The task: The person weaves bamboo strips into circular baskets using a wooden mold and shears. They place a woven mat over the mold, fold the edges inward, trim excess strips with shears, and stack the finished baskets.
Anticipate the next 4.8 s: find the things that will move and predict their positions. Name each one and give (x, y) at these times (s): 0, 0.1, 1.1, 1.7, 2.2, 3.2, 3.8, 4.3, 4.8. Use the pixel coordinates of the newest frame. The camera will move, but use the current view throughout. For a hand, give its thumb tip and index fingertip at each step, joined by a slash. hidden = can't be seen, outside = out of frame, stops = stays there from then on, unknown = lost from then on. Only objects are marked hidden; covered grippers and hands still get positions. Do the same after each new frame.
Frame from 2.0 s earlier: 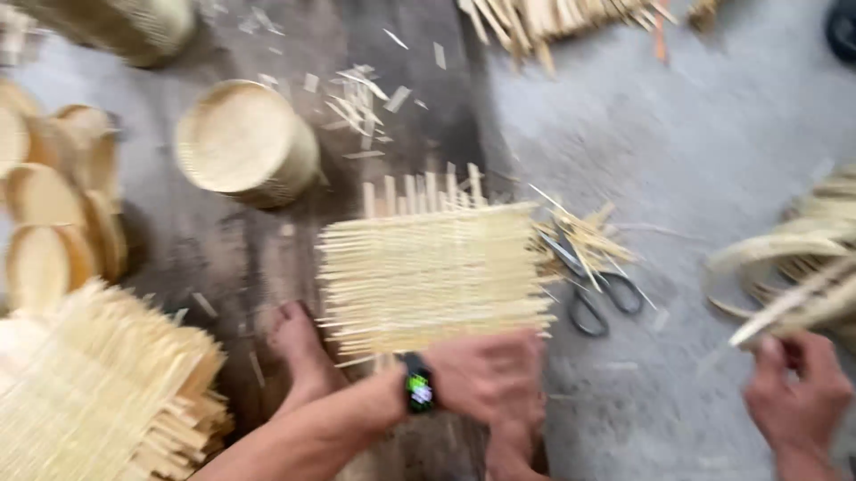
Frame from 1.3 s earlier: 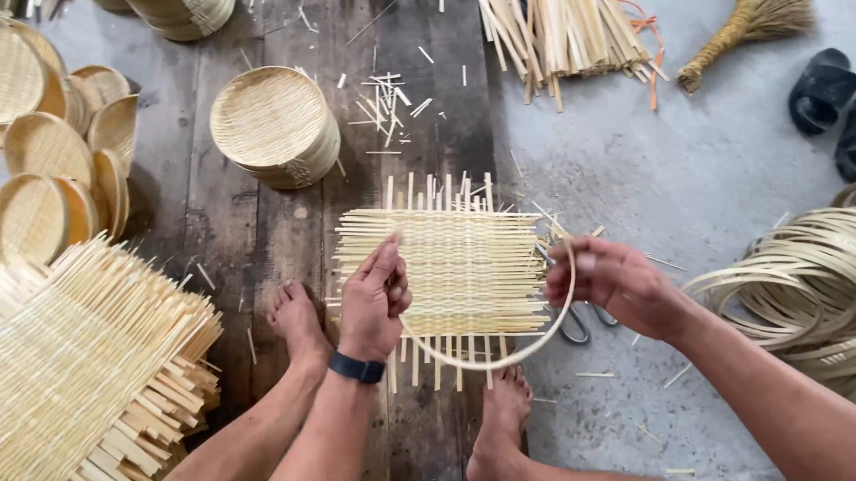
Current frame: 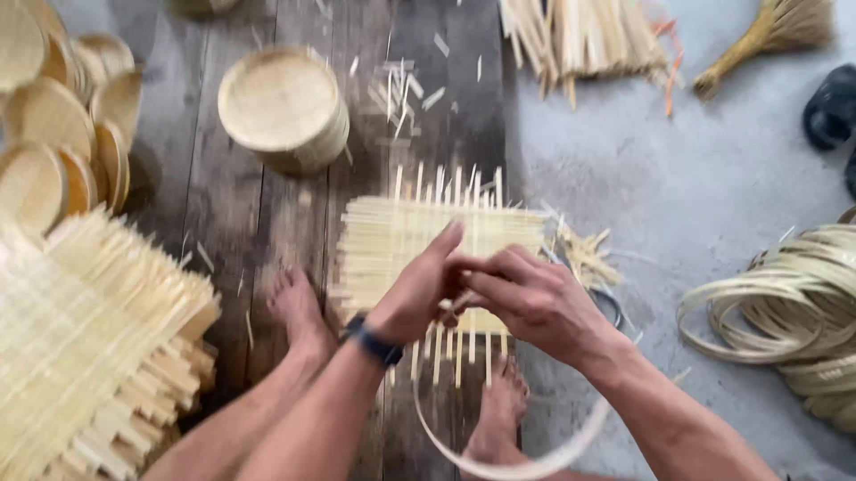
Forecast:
woven bamboo mat (basket base): (435, 261) (435, 261) (435, 261) (435, 261) (435, 261) (463, 259) (470, 258) (461, 265) (456, 276)
bamboo hoop: (511, 390) (508, 376) (463, 274) (448, 276) (449, 269) (463, 275) (467, 275) (457, 281) (453, 285)
left hand: (446, 231)/(484, 275) (461, 226)/(477, 288) (384, 232)/(390, 254) (385, 265)/(386, 262) (392, 261)/(384, 256) (454, 225)/(457, 212) (455, 223)/(456, 216) (447, 223)/(452, 223) (444, 216)/(442, 224)
right hand: (476, 303)/(468, 279) (477, 299)/(475, 286) (550, 255)/(522, 262) (501, 274)/(508, 261) (503, 263)/(512, 259) (426, 330)/(439, 279) (422, 317)/(429, 276) (474, 256)/(471, 223) (489, 228)/(482, 236)

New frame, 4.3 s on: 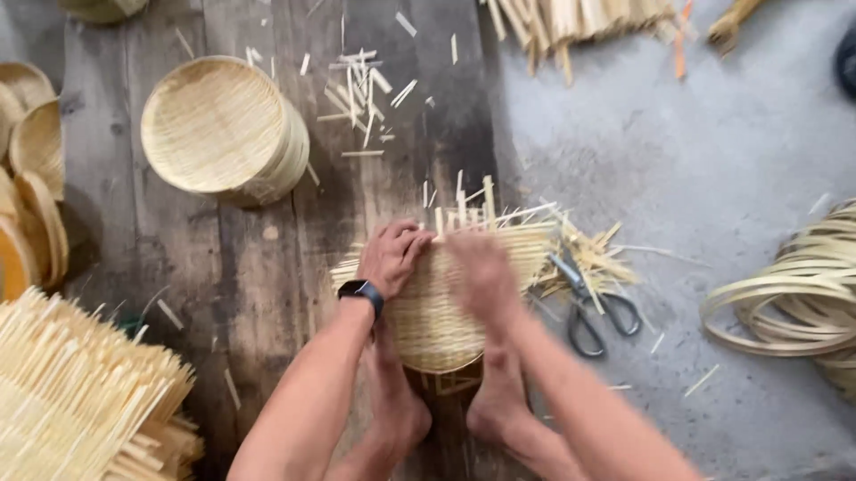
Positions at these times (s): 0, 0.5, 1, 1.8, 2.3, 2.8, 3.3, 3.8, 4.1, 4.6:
woven bamboo mat (basket base): (440, 297) (438, 298) (472, 284) (495, 319) (488, 313) (498, 325) (470, 322) (472, 316) (471, 308) (476, 308)
round wooden mold: hidden hidden (445, 288) (483, 309) (481, 306) (490, 312) (478, 304) stops
metal shears: (587, 299) (587, 299) (587, 299) (595, 323) (552, 297) (560, 290) (569, 292) (567, 297) (574, 299) (559, 276)
left hand: (420, 239)/(427, 234) (417, 227)/(417, 232) (448, 331)/(444, 322) (501, 347)/(489, 274) (504, 329)/(490, 272) (495, 342)/(509, 284) (517, 334)/(470, 265) (495, 344)/(503, 287) (512, 341)/(462, 262) (514, 327)/(473, 276)
right hand: (456, 275)/(447, 240) (471, 231)/(465, 239) (619, 323)/(619, 318) (593, 346)/(591, 327) (547, 318)/(568, 289) (575, 294)/(585, 294) (582, 299)/(589, 287) (564, 298)/(590, 284) (588, 308)/(591, 286) (583, 288)/(587, 283)

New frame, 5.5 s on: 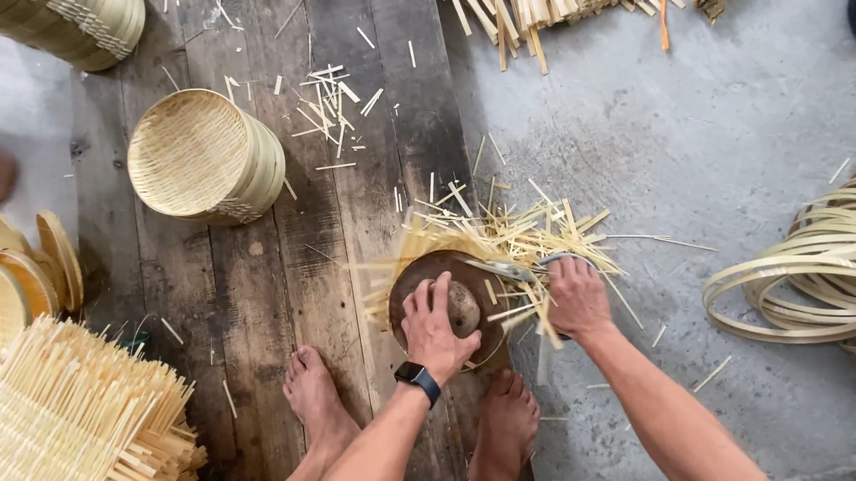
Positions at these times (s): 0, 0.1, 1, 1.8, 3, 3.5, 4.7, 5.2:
woven bamboo mat (basket base): (441, 307) (447, 311) (443, 317) (445, 323) (448, 329) (445, 328) (444, 337) (434, 329)
round wooden mold: (448, 309) (452, 313) (443, 317) (445, 323) (448, 331) (445, 330) (444, 334) (434, 325)
metal shears: (531, 274) (526, 276) (536, 288) (527, 288) (574, 262) stops
left hand: (477, 338)/(446, 273) (477, 343)/(450, 277) (461, 350)/(452, 282) (457, 357)/(468, 298) (447, 268)/(439, 266) (416, 266)/(408, 263) (391, 350)/(396, 346) (422, 380)/(420, 376)
right hand: (559, 284)/(560, 269) (560, 286)/(557, 275) (545, 291)/(555, 283) (558, 307)/(554, 280) (496, 300)/(498, 300) (531, 288)/(523, 284) (501, 341)/(498, 342) (481, 354)/(479, 354)

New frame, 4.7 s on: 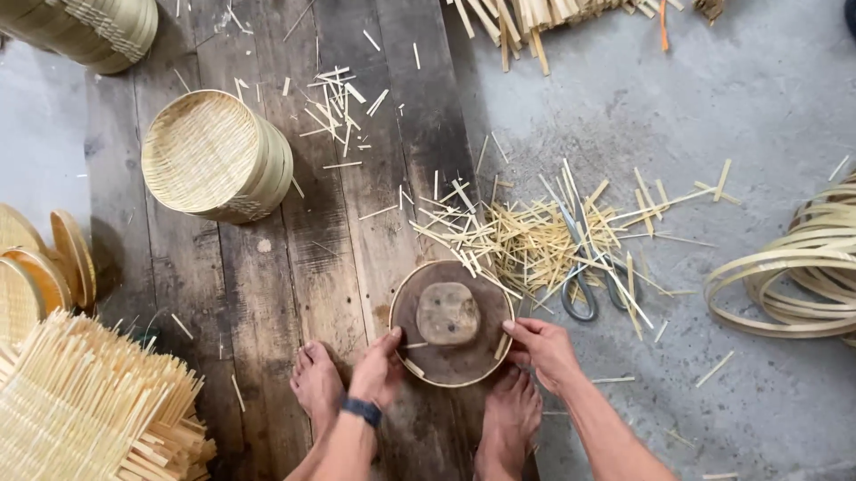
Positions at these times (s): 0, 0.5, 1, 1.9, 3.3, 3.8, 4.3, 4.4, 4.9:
woven bamboo mat (basket base): (451, 323) (441, 314) (444, 290) (403, 300) (178, 109) (157, 130) stops
round wooden mold: (451, 321) (441, 312) (460, 317) (585, 320) (583, 301) (431, 293) (427, 304) (426, 307) (417, 304)
woven bamboo mat: hidden hidden hidden hidden hidden hidden outside outside (29, 314)
left hand: (398, 335)/(404, 332) (428, 365)/(427, 361) (412, 315)/(415, 284) (472, 311)/(435, 273) (233, 179)/(240, 166) (384, 286)/(376, 269) (294, 350)/(294, 342) (285, 356)/(290, 351) (288, 349)/(285, 351)
right hand: (507, 328)/(504, 329) (487, 340)/(485, 341) (453, 317)/(478, 290) (568, 320)/(605, 296) (582, 309)/(618, 286) (492, 277)/(480, 277) (479, 306)/(471, 304) (480, 304)/(470, 304) (481, 294)/(487, 289)

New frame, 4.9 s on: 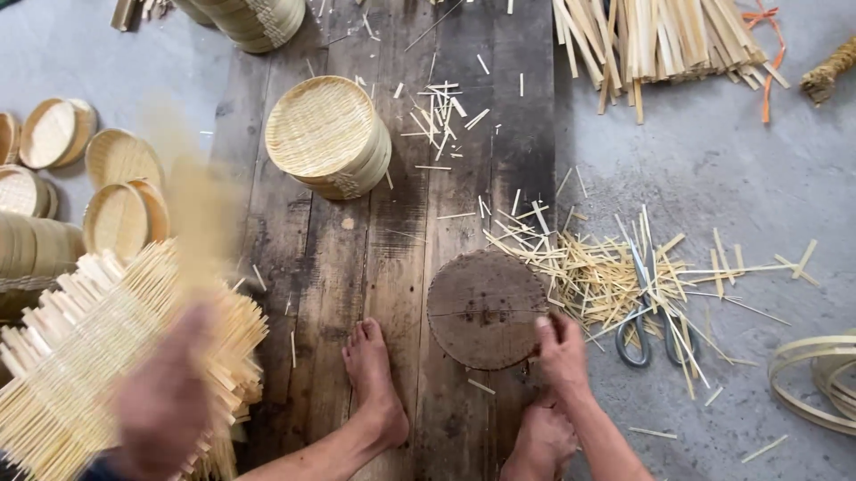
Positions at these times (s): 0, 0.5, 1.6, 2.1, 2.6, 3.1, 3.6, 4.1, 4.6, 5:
round wooden mold: (487, 310) (501, 345) hidden hidden hidden hidden hidden hidden hidden hidden
woven bamboo mat: (194, 247) (462, 285) (493, 298) (503, 285) (499, 284) (496, 301) stops
woven bamboo mat: hidden (494, 272) (232, 186) (89, 325) (155, 350) stops
left hand: (368, 324)/(359, 329) (419, 350)/(431, 336) (383, 328)/(384, 323) (368, 323)/(372, 318) (420, 315)/(391, 283) (465, 328)/(427, 293) (467, 327)/(434, 296) (470, 328)/(442, 295) (484, 363)/(503, 322) (485, 370)/(507, 321)
right hand: (541, 321)/(546, 318) (597, 324)/(567, 322) (557, 359)/(549, 353) (627, 332)/(660, 305) (565, 376)/(570, 389) (534, 329)/(567, 298) (526, 328)/(562, 302) (526, 329)/(559, 306) (554, 326)/(584, 303) outside

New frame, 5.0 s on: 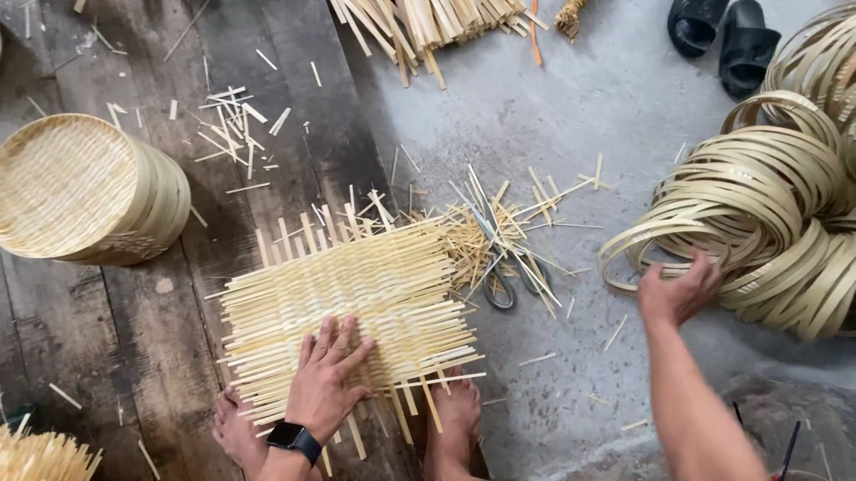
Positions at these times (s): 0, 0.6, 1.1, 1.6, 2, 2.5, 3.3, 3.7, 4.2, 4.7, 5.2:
bamboo hoop: (658, 254) (660, 308) (462, 259) (373, 400) (403, 480) (414, 443) (366, 380) (358, 349) (364, 320) stops
bamboo hoop: hidden (578, 227) (557, 229) stops
left hand: (368, 394)/(375, 335) (374, 381)/(359, 320) (477, 315)/(501, 281) (342, 348)/(372, 339) (278, 324)/(342, 350) (263, 301)/(305, 362) (257, 323)/(258, 365) (228, 354)/(252, 391) (295, 334)/(290, 331) (298, 340)/(293, 334) (297, 334)/(294, 325)
right hand: (660, 267)/(690, 254) (708, 258)/(708, 243) (521, 322)/(506, 267) (366, 383)/(369, 346) (336, 407)/(321, 373) (318, 360)/(307, 344) (455, 288)/(445, 331) (464, 280)/(456, 319) (421, 296)/(419, 276) (412, 294)/(419, 282) (415, 286)/(424, 275)

